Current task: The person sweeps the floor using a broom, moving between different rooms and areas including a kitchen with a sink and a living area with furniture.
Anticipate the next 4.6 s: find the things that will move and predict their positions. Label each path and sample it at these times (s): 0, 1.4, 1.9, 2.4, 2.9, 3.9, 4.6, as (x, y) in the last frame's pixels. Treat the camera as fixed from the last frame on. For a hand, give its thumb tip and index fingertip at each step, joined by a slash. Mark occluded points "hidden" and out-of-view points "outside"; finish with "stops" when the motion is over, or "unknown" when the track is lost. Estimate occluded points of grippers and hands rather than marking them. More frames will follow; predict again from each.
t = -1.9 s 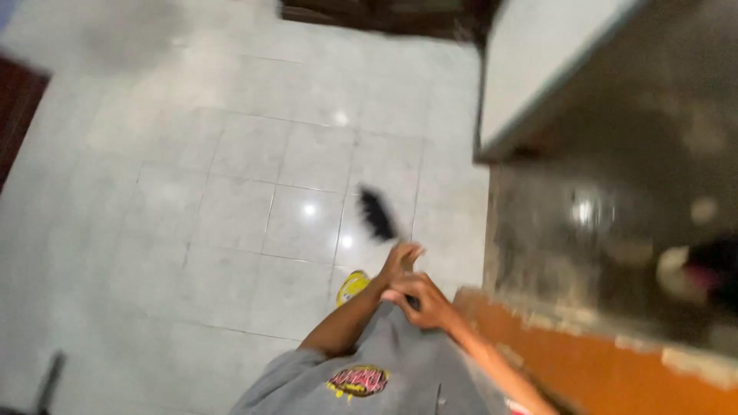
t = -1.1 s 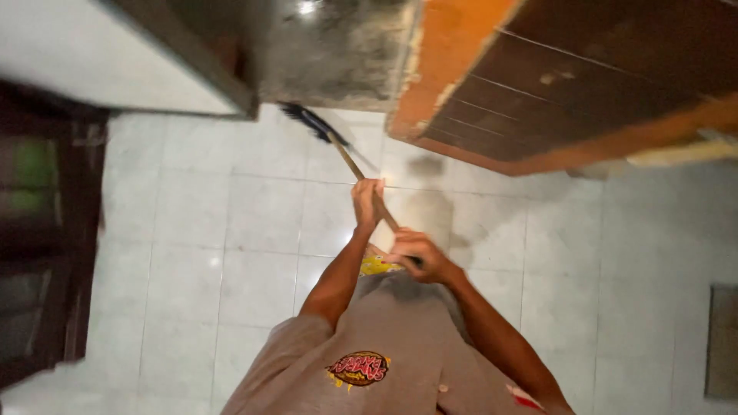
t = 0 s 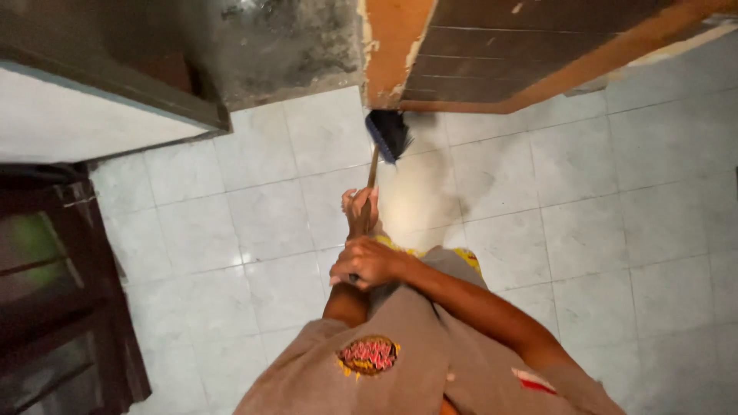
black-bristled broom with wooden handle: (372, 176) (281, 29) (267, 15) (321, 219) (254, 258) (211, 394) (77, 368)
left hand: (375, 191)/(374, 194) (316, 42)/(317, 57) (328, 27)/(314, 33) (342, 175)/(337, 165) (295, 193)/(275, 180) (235, 330)/(230, 328) (148, 313)/(135, 308)
right hand: (345, 278)/(339, 280) (291, 68)/(288, 69) outside (296, 129)/(306, 135) (277, 235)/(275, 234) (198, 339)/(206, 333) outside

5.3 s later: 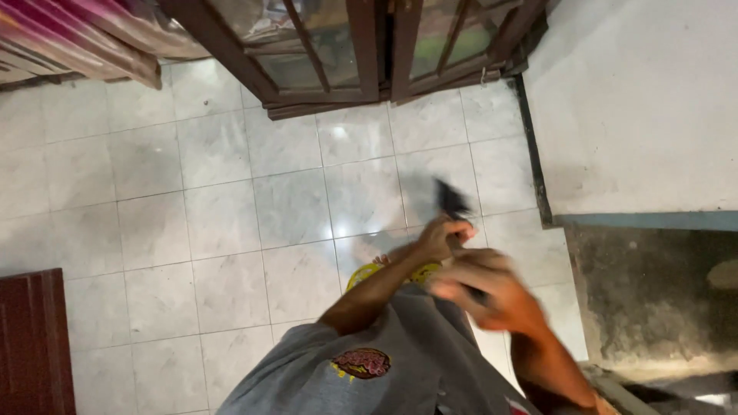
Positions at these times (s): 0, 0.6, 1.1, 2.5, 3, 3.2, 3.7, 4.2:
black-bristled broom with wooden handle: (455, 240) (465, 189) (438, 106) (680, 289) (574, 253) (610, 260) (430, 371) (550, 373)
left hand: (462, 255)/(476, 245) (486, 208)/(482, 205) (453, 158)/(456, 155) (582, 308)/(586, 320) (537, 235)/(541, 231) (540, 249)/(547, 243) (411, 333)/(409, 340) (484, 352)/(483, 358)
right hand: (449, 292)/(445, 283) (465, 221)/(460, 220) (521, 147)/(508, 154) outside/(699, 346) (648, 204)/(643, 203) (604, 233)/(594, 226) (504, 358)/(513, 367) (492, 406)/(493, 399)

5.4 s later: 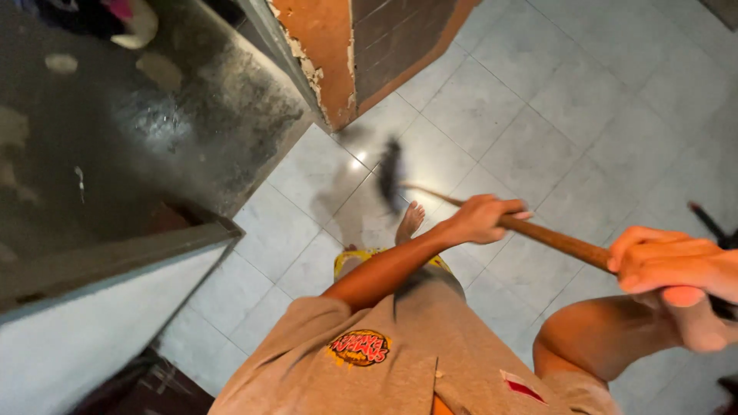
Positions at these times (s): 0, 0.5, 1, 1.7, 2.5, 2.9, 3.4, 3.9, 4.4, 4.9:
black-bristled broom with wooden handle: (507, 221) (330, 181) (245, 132) (165, 39) (79, 14) outside (8, 22) outside outside outside
left hand: (490, 224)/(501, 213) (355, 192)/(353, 198) (302, 141)/(304, 143) (248, 82)/(243, 68) (155, 43)/(155, 42) (142, 15)/(145, 10) (95, 34)/(93, 35) outside outside outside
right hand: (624, 255)/(601, 253) (368, 250)/(373, 244) (240, 161)/(235, 161) (123, 55)/(117, 55) (39, 20)/(31, 23) outside outside outside outside outside

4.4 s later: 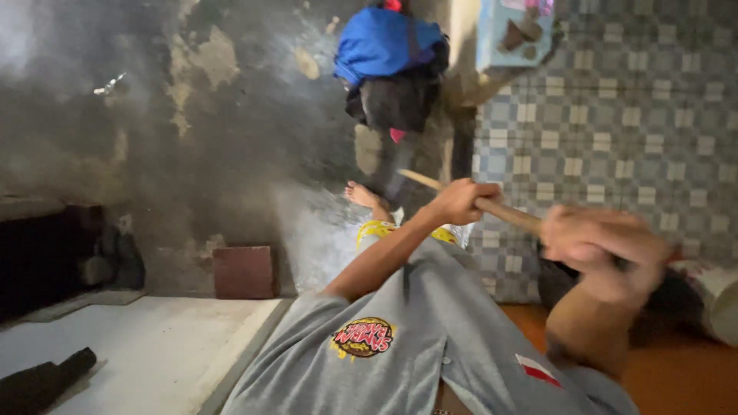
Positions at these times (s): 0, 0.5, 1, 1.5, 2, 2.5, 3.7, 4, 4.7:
black-bristled broom with wooden handle: (444, 189) (270, 119) (204, 64) (325, 226) (281, 256) (307, 338) (270, 395) (222, 403) outside
left hand: (466, 206)/(474, 197) (327, 138)/(320, 140) (280, 79)/(271, 74) (333, 176)/(319, 172) (286, 222)/(276, 227) (306, 280)/(304, 278) (291, 326)/(284, 328) (238, 342)/(231, 346) (293, 363)/(292, 359)
right hand: (531, 249)/(528, 249) (343, 163)/(339, 165) (255, 76)/(253, 85) (266, 141)/(274, 142) (231, 232)/(232, 233) (373, 362)/(372, 365) (277, 386)/(278, 386) outside outside

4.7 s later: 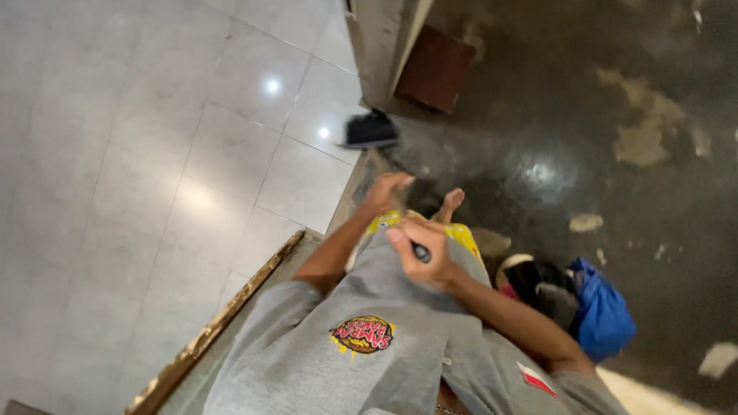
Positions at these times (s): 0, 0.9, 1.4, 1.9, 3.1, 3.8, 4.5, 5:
black-bristled broom with wooden handle: (384, 171) (497, 191) (567, 178) (632, 158) (673, 107) outside outside outside
left hand: (409, 183)/(411, 181) (499, 202)/(503, 199) (537, 199)/(543, 196) (586, 179)/(589, 178) (635, 122)/(627, 126) (686, 33)/(677, 42) outside outside
right hand: (394, 231)/(400, 240) (552, 340)/(564, 335) (653, 284)/(667, 290) (681, 222)/(698, 235) outside outside outside outside

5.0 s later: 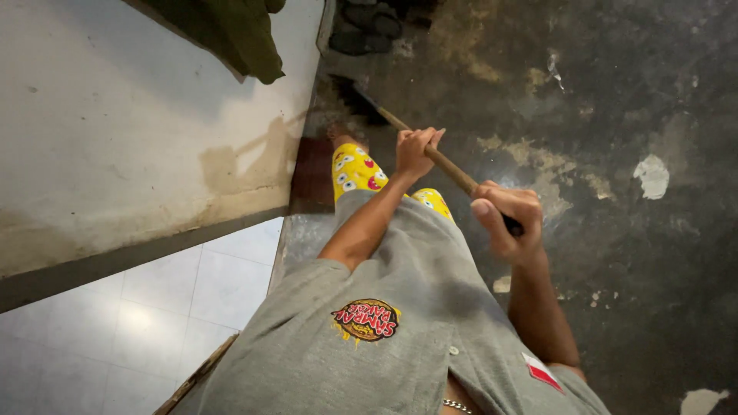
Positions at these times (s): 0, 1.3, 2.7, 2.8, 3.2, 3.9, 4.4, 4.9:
black-bristled broom with wooden handle: (429, 150) (391, 133) outside outside outside outside (394, 13) (475, 75)
left hand: (442, 132)/(435, 141) (410, 141)/(405, 145) outside/(492, 3) outside outside (502, 28)/(508, 37) (365, 27)/(356, 41) (408, 89)/(412, 92)
right hand: (477, 199)/(489, 218) (437, 140)/(443, 154) outside outside outside outside outside (395, 25)/(401, 26)

